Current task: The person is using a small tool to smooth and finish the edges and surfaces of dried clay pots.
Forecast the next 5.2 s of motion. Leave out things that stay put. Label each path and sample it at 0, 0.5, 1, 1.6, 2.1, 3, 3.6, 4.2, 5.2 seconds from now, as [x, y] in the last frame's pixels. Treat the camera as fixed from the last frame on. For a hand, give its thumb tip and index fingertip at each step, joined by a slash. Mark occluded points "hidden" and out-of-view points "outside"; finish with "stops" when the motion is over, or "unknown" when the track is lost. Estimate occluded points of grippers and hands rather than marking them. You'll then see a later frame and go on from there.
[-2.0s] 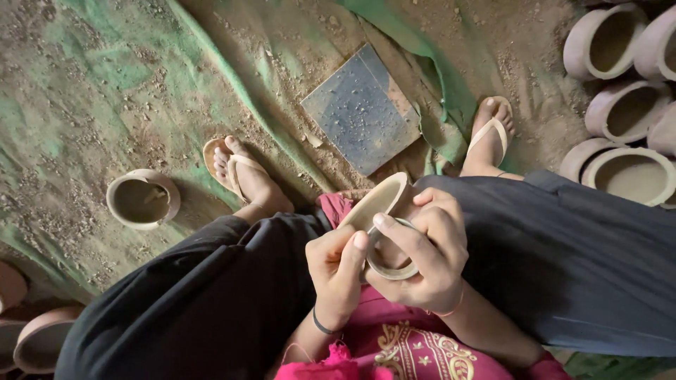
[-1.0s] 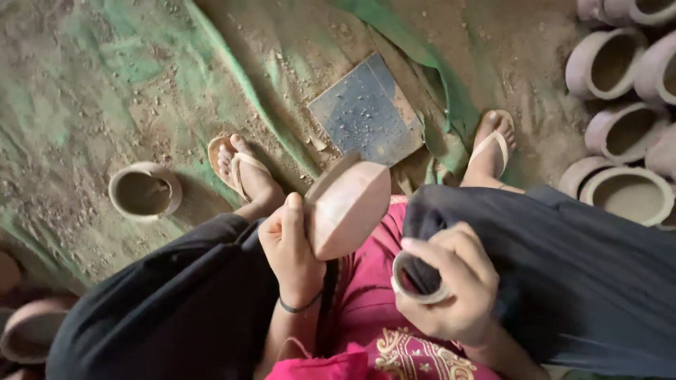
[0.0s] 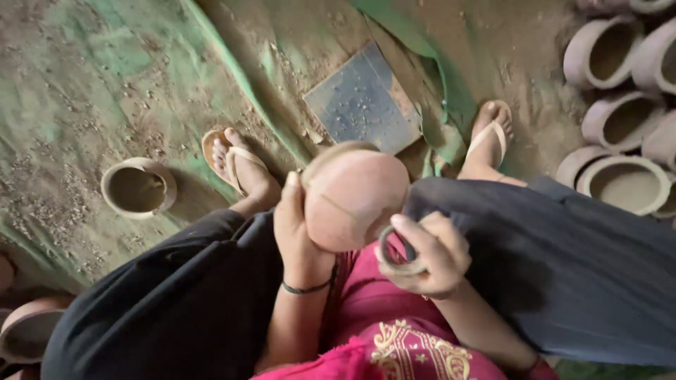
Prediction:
small pinkish clay pot: [355, 196] [405, 210] [399, 205] [384, 207] [387, 208] [385, 204] [371, 192] [379, 198] [380, 189]
ring-shaped scraping tool: [402, 251] [451, 155] [400, 241] [389, 235] [388, 233] [383, 220] [435, 245] [390, 233] [405, 250]
left hand: [291, 179]/[327, 168] [365, 227]/[342, 232] [337, 207]/[372, 202] [371, 204]/[384, 208] [366, 199]/[392, 186] [364, 197]/[385, 197] [334, 182]/[350, 200] [343, 185]/[361, 199] [326, 187]/[359, 167]
right hand: [376, 247]/[397, 217] [458, 161]/[440, 140] [369, 258]/[415, 204] [365, 234]/[385, 200] [366, 234]/[388, 196] [367, 222]/[375, 187] [407, 244]/[421, 212] [366, 240]/[386, 196] [380, 241]/[412, 222]

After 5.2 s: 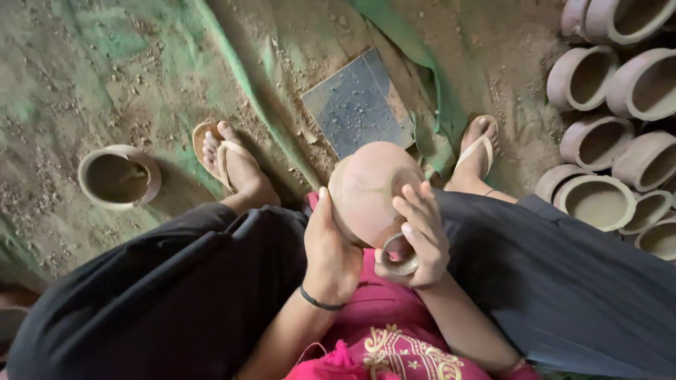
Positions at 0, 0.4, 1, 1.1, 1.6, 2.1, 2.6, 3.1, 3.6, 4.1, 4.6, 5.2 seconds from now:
small pinkish clay pot: [375, 194] [368, 199] [387, 210] [395, 218] [381, 202] [379, 208] [382, 213] [369, 197] [372, 202] [367, 211] [356, 204] [370, 215]
ring-shaped scraping tool: [400, 254] [398, 256] [423, 207] [419, 168] [401, 267] [410, 248] [413, 179] [398, 224] [458, 159] [403, 257] [397, 230] [407, 190]
left hand: [321, 191]/[354, 172] [316, 190]/[347, 176] [360, 231]/[374, 241] [397, 254]/[383, 258] [341, 189]/[363, 172] [366, 250]/[382, 231] [368, 239]/[373, 246] [347, 223]/[361, 196] [315, 200]/[343, 170] [327, 222]/[355, 194] [331, 229]/[348, 215] [352, 248]/[362, 238]
right hand: [375, 246]/[408, 227] [377, 244]/[405, 218] [409, 209]/[420, 177] [428, 181]/[412, 164] [387, 245]/[408, 213] [387, 257]/[412, 220] [400, 182]/[394, 155] [383, 228]/[397, 189] [466, 176]/[443, 146] [389, 278]/[405, 228] [382, 252]/[401, 194] [397, 191]/[394, 163]

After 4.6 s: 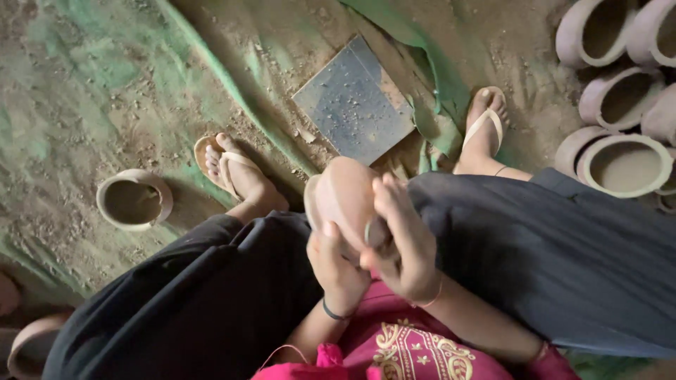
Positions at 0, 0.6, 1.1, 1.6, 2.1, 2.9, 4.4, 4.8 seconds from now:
small pinkish clay pot: [344, 207] [361, 215] [376, 222] [365, 213] [375, 233] [374, 221] [397, 240] [381, 222]
ring-shaped scraping tool: [379, 232] [391, 187] [393, 186] [416, 161] [422, 220] [471, 200] [434, 225] [406, 245]
left hand: [328, 233]/[345, 215] [349, 250]/[361, 238] [379, 261]/[378, 250] [312, 208]/[341, 190] [336, 216]/[364, 201] [315, 201]/[357, 185] [356, 216]/[383, 208] [334, 208]/[360, 191]
right hand: [365, 257]/[380, 194] [378, 190]/[375, 160] [378, 185]/[368, 167] [411, 174]/[401, 138] [409, 240]/[395, 193] [453, 215]/[433, 173] [403, 263]/[384, 189] [375, 273]/[415, 200]

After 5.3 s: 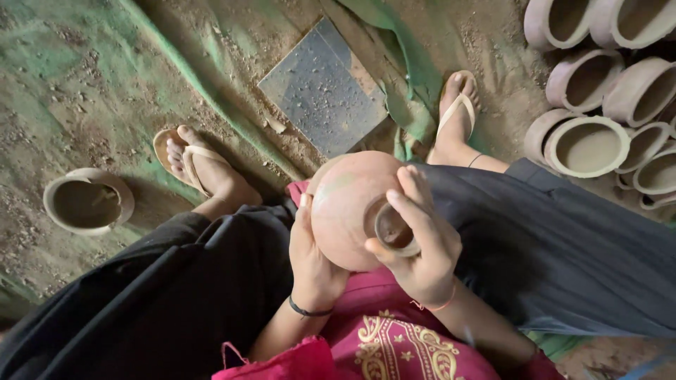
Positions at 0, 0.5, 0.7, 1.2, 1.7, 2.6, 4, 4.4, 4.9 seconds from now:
small pinkish clay pot: [361, 209] [364, 208] [372, 214] [346, 213] [345, 214] [361, 221] [376, 227] [381, 234] [364, 223]
ring-shaped scraping tool: [399, 228] [380, 296] [412, 218] [387, 234] [377, 211] [402, 254] [381, 325] [415, 187] [395, 269]
left hand: [303, 199]/[334, 175] [309, 217]/[357, 192] [332, 239]/[386, 209] [339, 210]/[352, 228] [337, 226]/[370, 213] [345, 254]/[384, 232] [311, 248]/[388, 249] [398, 281]/[392, 276] [330, 243]/[384, 208]
right hand: [363, 244]/[395, 196] [367, 295]/[383, 235] [389, 222]/[391, 178] [364, 260]/[385, 195] [357, 222]/[376, 181] [378, 252]/[390, 202] [374, 330]/[372, 287] [427, 190]/[407, 162] [368, 271]/[391, 236]

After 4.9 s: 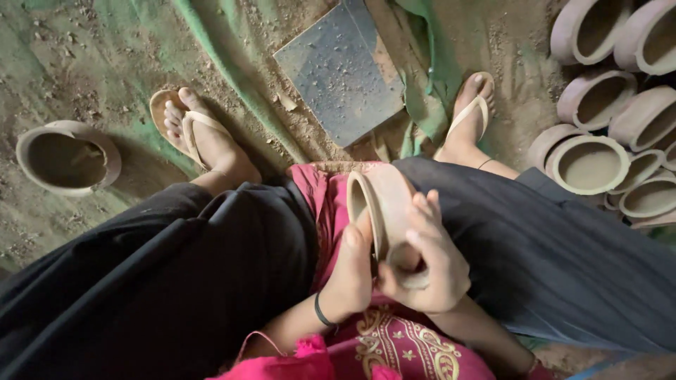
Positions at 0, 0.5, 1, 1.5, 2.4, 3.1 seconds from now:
small pinkish clay pot: [382, 213] [398, 238] [391, 214] [399, 230] [415, 224] [412, 221]
ring-shaped scraping tool: [410, 264] [441, 228] [426, 222] [432, 191] [468, 224] [414, 249]
left hand: [348, 230]/[401, 200] [414, 318]/[406, 274] [389, 261]/[400, 248] [389, 288]/[394, 264] [385, 245]/[403, 252] [367, 228]/[404, 244]
right hand: [379, 263]/[412, 229] [416, 218]/[418, 186] [406, 225]/[417, 174] [415, 200]/[411, 170] [449, 211]/[451, 167] [379, 258]/[412, 207]

